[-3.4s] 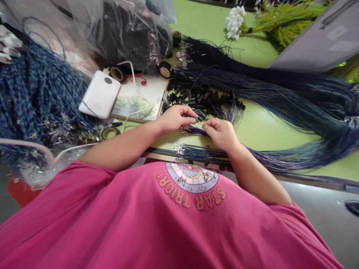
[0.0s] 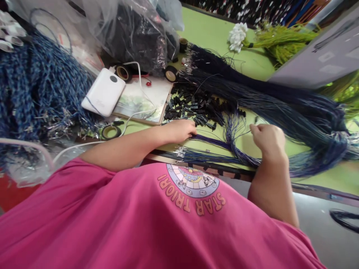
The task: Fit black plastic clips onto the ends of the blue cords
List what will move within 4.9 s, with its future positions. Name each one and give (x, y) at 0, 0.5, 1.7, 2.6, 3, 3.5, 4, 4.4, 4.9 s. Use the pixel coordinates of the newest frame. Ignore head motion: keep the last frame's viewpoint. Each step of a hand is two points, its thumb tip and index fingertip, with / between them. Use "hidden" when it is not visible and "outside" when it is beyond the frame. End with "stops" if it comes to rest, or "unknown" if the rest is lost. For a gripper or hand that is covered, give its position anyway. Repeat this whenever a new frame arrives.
small black plastic clip: hidden hidden (199, 121) (199, 127) (196, 129) (192, 132) (200, 129) (199, 130) (200, 134)
blue cord with metal tip: hidden (196, 150) (206, 127) (202, 129) (202, 131) (203, 136) (206, 133) (206, 134) (203, 136)
left hand: (192, 135)/(195, 136) (191, 115)/(192, 114) (198, 118)/(202, 122) (197, 129)/(199, 125) (192, 132)/(196, 128) (190, 135)/(193, 133) (197, 131)/(199, 127) (198, 132)/(199, 128) (198, 134)/(200, 131)
right hand: (249, 126)/(249, 135) (203, 149)/(203, 151) (209, 128)/(206, 133) (204, 130)/(202, 135) (204, 129)/(202, 134) (215, 129)/(212, 129) (210, 134)/(205, 137) (208, 134)/(205, 138) (205, 136)/(204, 141)

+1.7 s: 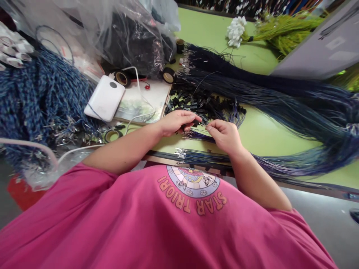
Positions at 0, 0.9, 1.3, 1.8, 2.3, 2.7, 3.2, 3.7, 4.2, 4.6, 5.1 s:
small black plastic clip: (198, 121) (199, 127) (196, 129) (192, 132) (199, 128) (199, 130) (200, 133) (201, 134) (212, 138) (248, 112) hidden
blue cord with metal tip: (205, 126) (202, 129) (202, 131) (203, 136) (206, 133) (206, 133) (203, 136) (205, 136) (217, 141) (243, 131) hidden
left hand: (197, 118)/(201, 121) (196, 129)/(199, 125) (192, 132)/(196, 128) (189, 135)/(193, 133) (197, 131)/(198, 127) (197, 132)/(199, 128) (198, 134)/(199, 131) (198, 135)/(200, 131) (198, 129)/(199, 125) (189, 128)/(194, 120) (193, 121)/(193, 117)
right hand: (208, 127)/(206, 132) (204, 130)/(203, 135) (204, 128)/(203, 133) (216, 128)/(213, 128) (209, 133)/(206, 136) (208, 133)/(206, 138) (205, 135)/(204, 141) (207, 136)/(204, 140) (209, 142)/(209, 141) (248, 126)/(251, 134) (199, 152)/(198, 156)

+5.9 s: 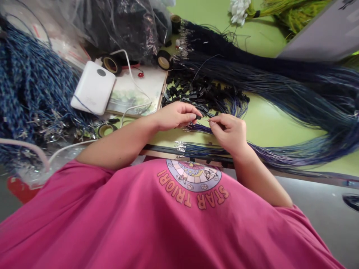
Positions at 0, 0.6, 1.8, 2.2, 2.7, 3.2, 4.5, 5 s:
small black plastic clip: (199, 117) (199, 116) (190, 126) (197, 122) (198, 119) (199, 126) hidden hidden
blue cord with metal tip: (208, 120) (208, 122) (196, 129) (202, 125) (207, 122) (202, 127) hidden hidden
blue cord with metal tip: hidden hidden hidden hidden hidden hidden (195, 137) (208, 119)
left hand: (196, 118)/(202, 118) (196, 120)/(200, 116) (186, 129)/(191, 127) (195, 123)/(199, 121) (196, 121)/(200, 119) (198, 126)/(201, 125) (192, 116)/(194, 107) (197, 120)/(204, 113)
right hand: (212, 122)/(207, 124) (212, 124)/(209, 130) (202, 124)/(199, 126) (205, 126)/(203, 126) (212, 123)/(207, 127) (204, 125)/(201, 130) (199, 140)/(198, 142) (209, 123)/(208, 126)

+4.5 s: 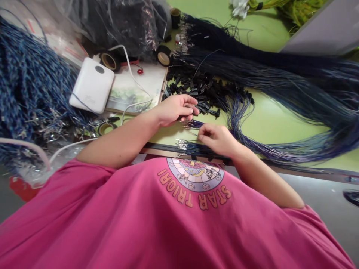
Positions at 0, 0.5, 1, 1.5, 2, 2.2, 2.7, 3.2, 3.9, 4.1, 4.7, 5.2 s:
small black plastic clip: (195, 112) (199, 111) (200, 114) (201, 119) (191, 123) (193, 124) (190, 125) (190, 126) (201, 115) (202, 121) (204, 121) (258, 86)
blue cord with metal tip: (196, 135) (209, 116) (210, 116) (205, 120) (203, 128) (203, 131) (203, 133) (202, 133) (209, 121) (206, 123) (208, 123) (251, 111)
left hand: (193, 113)/(195, 104) (198, 118)/(205, 110) (198, 116)/(204, 114) (198, 119)/(203, 119) (188, 128)/(194, 127) (188, 126)/(195, 125) (187, 130)/(193, 129) (188, 130)/(193, 130) (198, 118)/(203, 116) (200, 124)/(203, 121) (201, 123)/(205, 120) (188, 121)/(201, 107)
right hand: (201, 138)/(200, 139) (210, 120)/(209, 123) (212, 118)/(211, 122) (207, 120)/(204, 125) (208, 118)/(203, 120) (201, 123)/(198, 124) (206, 119)/(202, 120) (204, 119)/(200, 119) (213, 120)/(212, 123) (209, 121)/(208, 126) (209, 121)/(210, 127) (251, 105)/(249, 107)

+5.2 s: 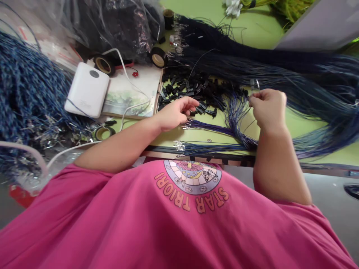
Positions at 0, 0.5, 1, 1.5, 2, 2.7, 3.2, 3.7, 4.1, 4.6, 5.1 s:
small black plastic clip: hidden hidden (192, 110) (193, 114) (196, 119) (190, 118) (196, 116) (198, 120) (227, 109) hidden hidden
blue cord with metal tip: hidden hidden (205, 114) (203, 116) (200, 121) (202, 124) (203, 121) (202, 122) (233, 121) hidden hidden
left hand: (186, 122)/(198, 107) (192, 104)/(190, 104) (196, 113)/(194, 109) (196, 122)/(195, 117) (196, 123)/(198, 121) (189, 122)/(195, 120) (194, 119)/(199, 116) (196, 122)/(199, 121) (190, 105)/(189, 83) (185, 105)/(184, 98) (178, 101)/(182, 96)
right hand: (248, 103)/(246, 105) (265, 94)/(264, 95) (207, 115)/(205, 117) (208, 119)/(202, 122) (202, 121)/(199, 123) (211, 118)/(207, 119) (206, 118)/(202, 121) (204, 119)/(199, 123) (229, 108)/(228, 115) (252, 100)/(260, 114) (198, 138)/(199, 141)

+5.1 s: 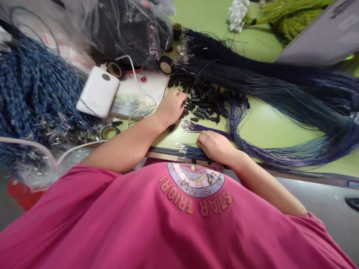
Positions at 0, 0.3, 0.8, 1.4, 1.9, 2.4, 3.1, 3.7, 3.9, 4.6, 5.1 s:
handful of black plastic clips: (181, 107) (177, 99) (178, 108) (184, 109) (184, 114) (183, 113) (186, 112) (182, 109) (183, 108) (185, 112) (186, 112)
blue cord with metal tip: hidden (194, 137) (203, 117) (204, 118) (204, 117) (204, 120) (201, 121) (200, 123) (201, 123) (204, 123) (208, 121)
left hand: (182, 105)/(186, 101) (182, 92)/(182, 89) (187, 98)/(188, 99) (196, 114)/(193, 109) (198, 111)/(199, 114) (195, 111)/(194, 110) (198, 121)/(196, 117) (193, 118)/(193, 115) (193, 118)/(193, 115) (195, 121)/(195, 116) (196, 120)/(195, 115)
right hand: (200, 141)/(200, 145) (199, 142)/(196, 137) (205, 119)/(204, 123) (206, 119)/(204, 123) (205, 121)/(204, 126) (207, 121)/(206, 127) (202, 123)/(203, 129) (207, 127)/(203, 130) (209, 127)/(205, 128) (210, 123)/(205, 120) (213, 121)/(209, 126)

